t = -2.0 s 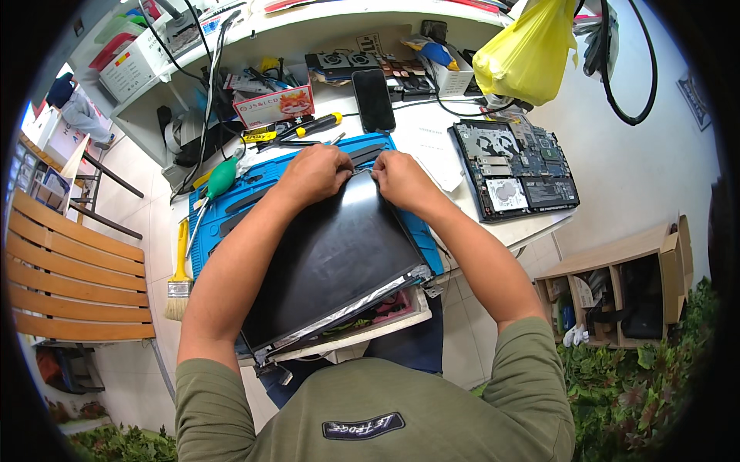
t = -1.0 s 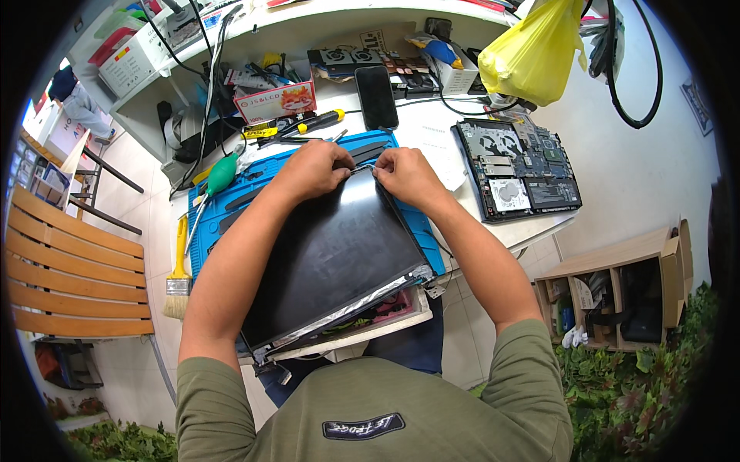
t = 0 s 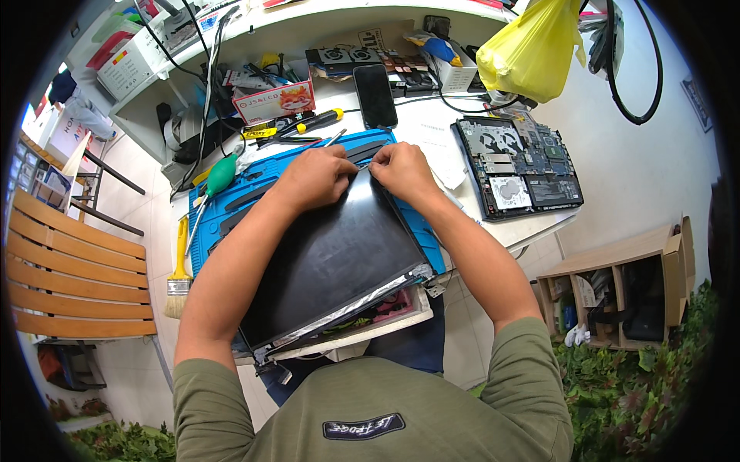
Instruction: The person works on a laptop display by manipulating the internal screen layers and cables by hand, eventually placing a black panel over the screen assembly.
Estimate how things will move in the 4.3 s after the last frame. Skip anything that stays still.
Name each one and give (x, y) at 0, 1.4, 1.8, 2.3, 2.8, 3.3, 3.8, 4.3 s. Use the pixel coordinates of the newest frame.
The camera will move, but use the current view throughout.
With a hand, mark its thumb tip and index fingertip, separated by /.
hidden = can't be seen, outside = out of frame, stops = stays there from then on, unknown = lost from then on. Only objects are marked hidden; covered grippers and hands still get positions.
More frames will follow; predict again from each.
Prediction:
thin white display cable: (365, 166) (371, 165) (372, 165) (370, 166) (386, 167) (375, 164) (382, 174) (403, 214)
left hand: (344, 179)/(353, 170) (362, 164)/(357, 160) (362, 165)/(356, 160) (356, 162)/(350, 159) (188, 262)/(190, 256) (221, 320)/(218, 308) (219, 324)/(216, 312) (359, 293)/(358, 278)
right hand: (374, 165)/(376, 164) (377, 179)/(375, 164) (378, 179)/(376, 163) (382, 175)/(380, 161) (391, 176)/(389, 165) (381, 175)/(382, 166) (388, 191)/(390, 182) (417, 246)/(413, 230)

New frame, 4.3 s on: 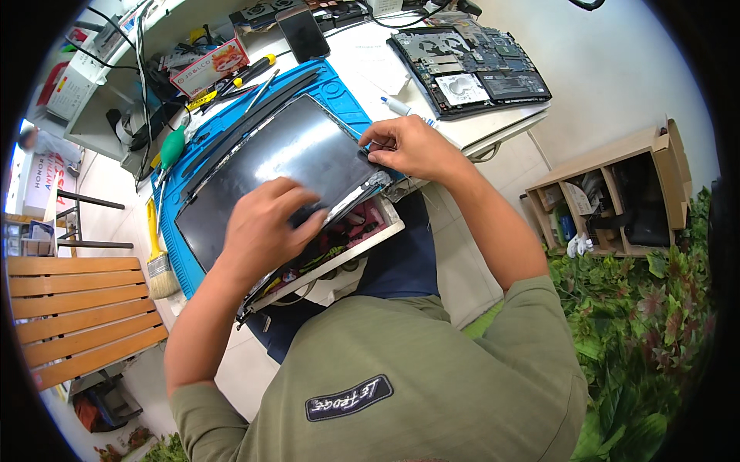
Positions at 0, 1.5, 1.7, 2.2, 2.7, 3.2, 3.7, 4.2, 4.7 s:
thin white display cable: (350, 131) (362, 144) (358, 141) (341, 121) (327, 112) (318, 105) (309, 98) stops
left hand: (316, 216)/(311, 200) (360, 183)/(354, 172) (358, 175)/(350, 166) (295, 105)/(291, 98) (301, 101)/(296, 98) (300, 100)/(296, 97) (298, 103)/(298, 97) stops
right hand: (373, 160)/(364, 145) (381, 168)/(373, 160) (383, 172)/(373, 161) (370, 155)/(363, 131) (344, 133)/(344, 117) (326, 115)/(330, 112) (315, 103)/(321, 100) stops

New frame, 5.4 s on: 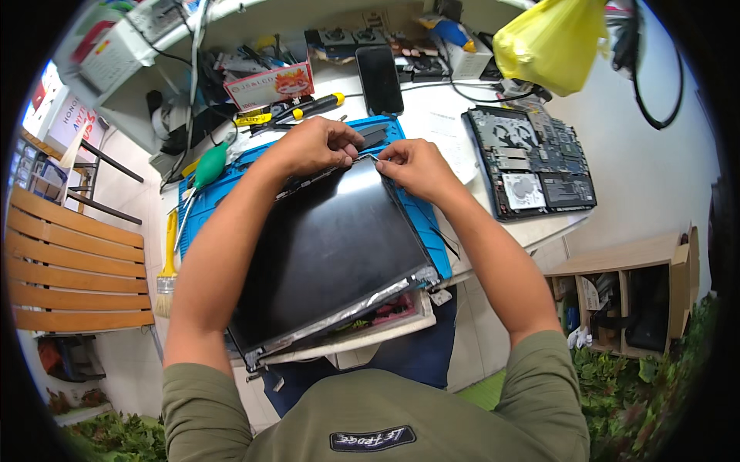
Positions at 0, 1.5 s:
thin white display cable: (368, 157) (371, 174)
left hand: (350, 163)/(362, 145) (361, 185)/(360, 176)
right hand: (382, 164)/(385, 161) (382, 178)/(387, 182)

